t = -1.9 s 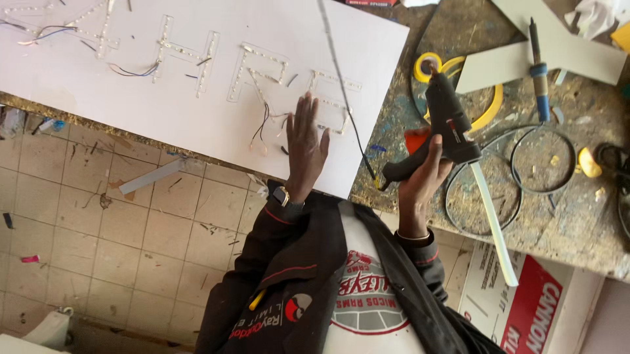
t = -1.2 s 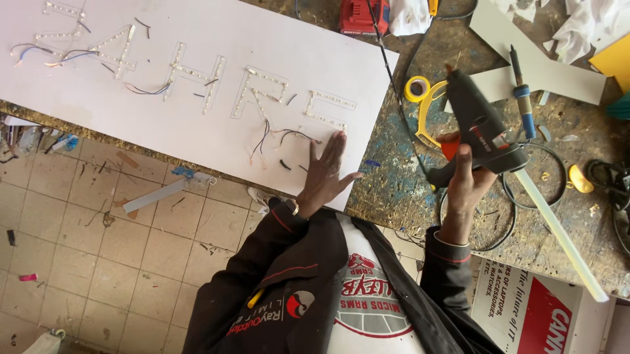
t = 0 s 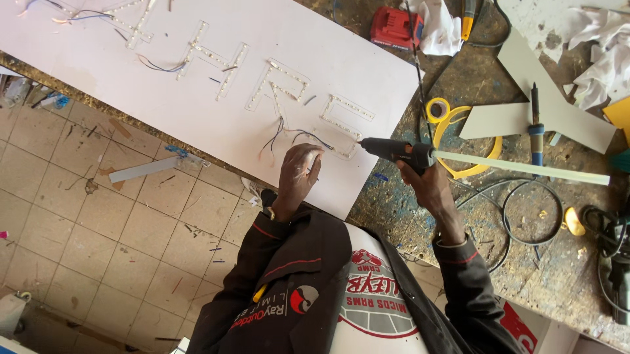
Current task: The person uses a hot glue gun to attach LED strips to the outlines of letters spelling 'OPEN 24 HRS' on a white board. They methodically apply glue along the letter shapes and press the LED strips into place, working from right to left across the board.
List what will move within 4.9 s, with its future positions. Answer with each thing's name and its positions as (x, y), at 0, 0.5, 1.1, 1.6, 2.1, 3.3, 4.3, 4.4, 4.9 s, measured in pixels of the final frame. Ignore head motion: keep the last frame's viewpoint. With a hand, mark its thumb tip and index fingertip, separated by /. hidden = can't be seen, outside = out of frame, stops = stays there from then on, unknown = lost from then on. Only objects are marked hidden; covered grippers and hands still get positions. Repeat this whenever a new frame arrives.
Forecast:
black hot glue gun: (402, 152) (404, 156) (380, 159) (380, 161) (381, 162) (373, 160) (380, 157) (378, 156) (354, 141)
blue and black LED lead wires: (308, 135) (308, 135) (308, 135) (308, 135) (308, 135) hidden (321, 146) (320, 146) (316, 148)
left hand: (320, 156)/(325, 152) (317, 154)/(321, 150) (316, 148)/(318, 144) (316, 149)/(318, 144) (311, 151)/(314, 144) (321, 154)/(323, 140) (320, 157)/(322, 145) (318, 158)/(320, 146) (307, 154)/(308, 152)
right hand: (397, 164)/(404, 161) (400, 173)/(411, 177) (373, 173)/(387, 161) (372, 175)/(388, 162) (374, 175)/(388, 164) (367, 176)/(377, 164) (371, 171)/(384, 158) (372, 171)/(385, 159) (347, 153)/(351, 161)

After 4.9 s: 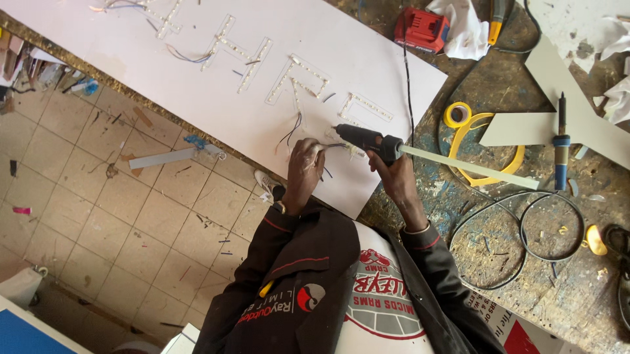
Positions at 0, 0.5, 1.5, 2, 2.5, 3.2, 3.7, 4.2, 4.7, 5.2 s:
black hot glue gun: (372, 141) (371, 140) (394, 141) (391, 142) (417, 139) (418, 156) (411, 166) (385, 123) (384, 120) (405, 115)
right hand: (364, 151)/(368, 160) (361, 150)/(369, 159) (386, 150)/(390, 145) (382, 151)/(387, 161) (409, 147)/(411, 147) (411, 164)/(414, 170) (407, 184)/(421, 183) (375, 132)/(380, 143) (374, 130)/(386, 133) (397, 120)/(401, 132)

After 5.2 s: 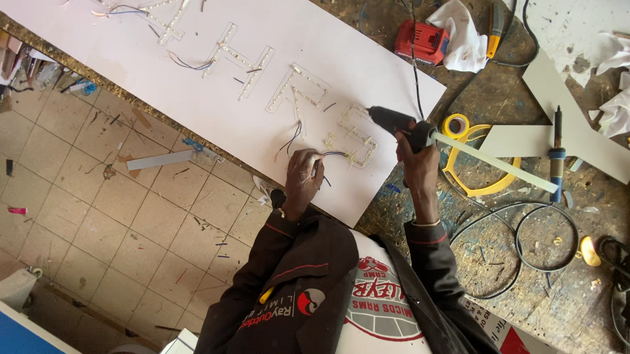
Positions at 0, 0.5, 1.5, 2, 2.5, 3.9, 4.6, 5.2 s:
black hot glue gun: (405, 126) (426, 140) (433, 148) (430, 151) (342, 122) (326, 122) (325, 125) (322, 128)
blue and black LED lead wires: (335, 152) (334, 152) (334, 153) (332, 153) (319, 144) stops
left hand: (321, 160)/(324, 157) (319, 161)/(324, 158) (315, 162)/(324, 162) (313, 162)/(322, 161) (283, 144)/(282, 139) (293, 143)/(295, 139) (291, 147)/(297, 141) (291, 149)/(297, 141)
right hand: (397, 131)/(400, 143) (418, 145)/(415, 161) (427, 159)/(430, 163) (429, 162)/(429, 158) (338, 133)/(340, 136) (321, 129)/(329, 137) (319, 134)/(333, 141) (314, 135)/(327, 144)

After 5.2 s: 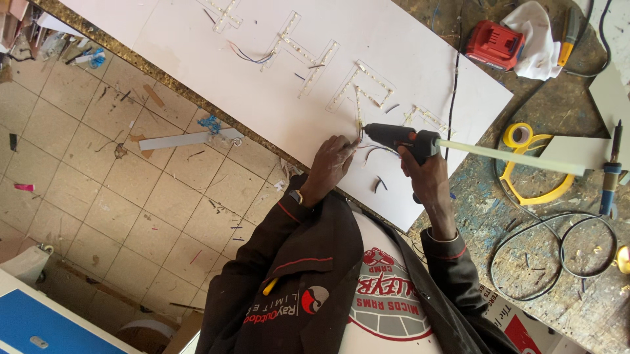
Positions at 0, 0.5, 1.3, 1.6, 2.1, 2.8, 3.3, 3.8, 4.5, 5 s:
black hot glue gun: (405, 139) (407, 135) (400, 120) (399, 110) (415, 104) (429, 119) (421, 114) (420, 109) (408, 95) (386, 89)
right hand: (397, 146)/(406, 155) (401, 142)/(403, 151) (391, 129)/(399, 137) (391, 121)/(396, 127) (406, 110)/(406, 112) (424, 126)/(427, 135) (415, 122)/(418, 129) (414, 119)/(416, 127) (400, 102)/(402, 113) (376, 96)/(390, 106)

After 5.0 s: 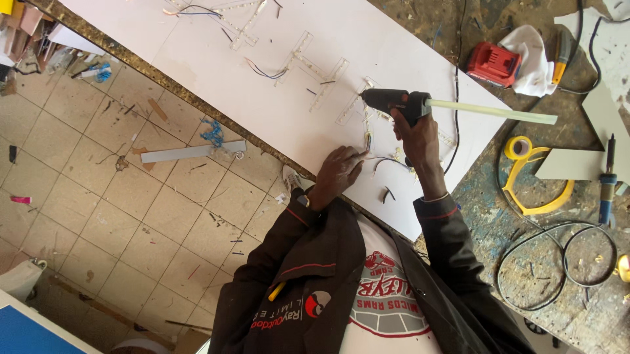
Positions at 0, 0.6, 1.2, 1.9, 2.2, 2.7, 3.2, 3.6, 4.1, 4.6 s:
black hot glue gun: (398, 103) (386, 126) (399, 115) (413, 162) (397, 173) (404, 170) (361, 113) (363, 79) (355, 73) (359, 73)
blue and black LED lead wires: (368, 148) (369, 148) (380, 158) (349, 140) (340, 139) (338, 146) (332, 154) hidden hidden hidden
left hand: (364, 160)/(368, 155) (364, 162)/(369, 154) (371, 168)/(373, 163) (339, 153)/(347, 145) (335, 156)/(343, 149) (336, 159)/(340, 156) (309, 128)/(312, 126) (318, 88)/(315, 86) (283, 91)/(280, 89) (267, 83)/(269, 80)
right hand: (389, 109)/(401, 119) (377, 132)/(391, 148) (392, 119)/(393, 142) (406, 167)/(411, 182) (393, 176)/(385, 192) (400, 174)/(397, 185) (351, 126)/(353, 123) (351, 88)/(351, 88) (345, 77)/(339, 89) (348, 79)/(347, 90)

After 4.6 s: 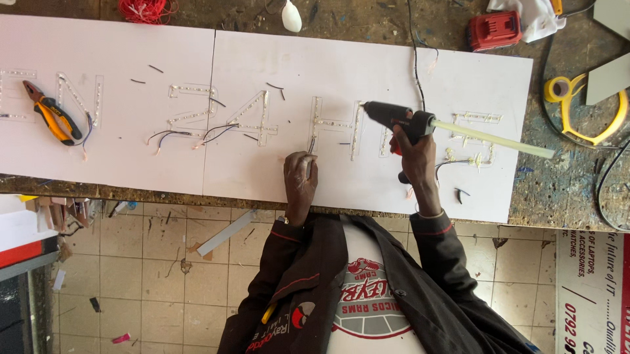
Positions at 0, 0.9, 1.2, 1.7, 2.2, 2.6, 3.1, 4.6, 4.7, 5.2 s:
black hot glue gun: (400, 118) (403, 142) (398, 160) (396, 159) (383, 134) (381, 131) (362, 132) (353, 131) (359, 126) (349, 103)
left hand: (314, 161)/(316, 159) (312, 159)/(316, 156) (313, 159)/(317, 157) (312, 159)/(316, 157) (312, 160)/(316, 157) (311, 160)/(314, 158) (310, 162)/(314, 159) (306, 158)/(306, 156) stops
right hand: (394, 127)/(395, 136) (397, 149)/(401, 163) (394, 168)/(402, 182) (392, 166)/(400, 180) (376, 139)/(380, 154) (376, 136)/(381, 150) (358, 140)/(363, 149) (348, 139)/(359, 150) (358, 134)/(365, 146) (344, 110)/(354, 121)

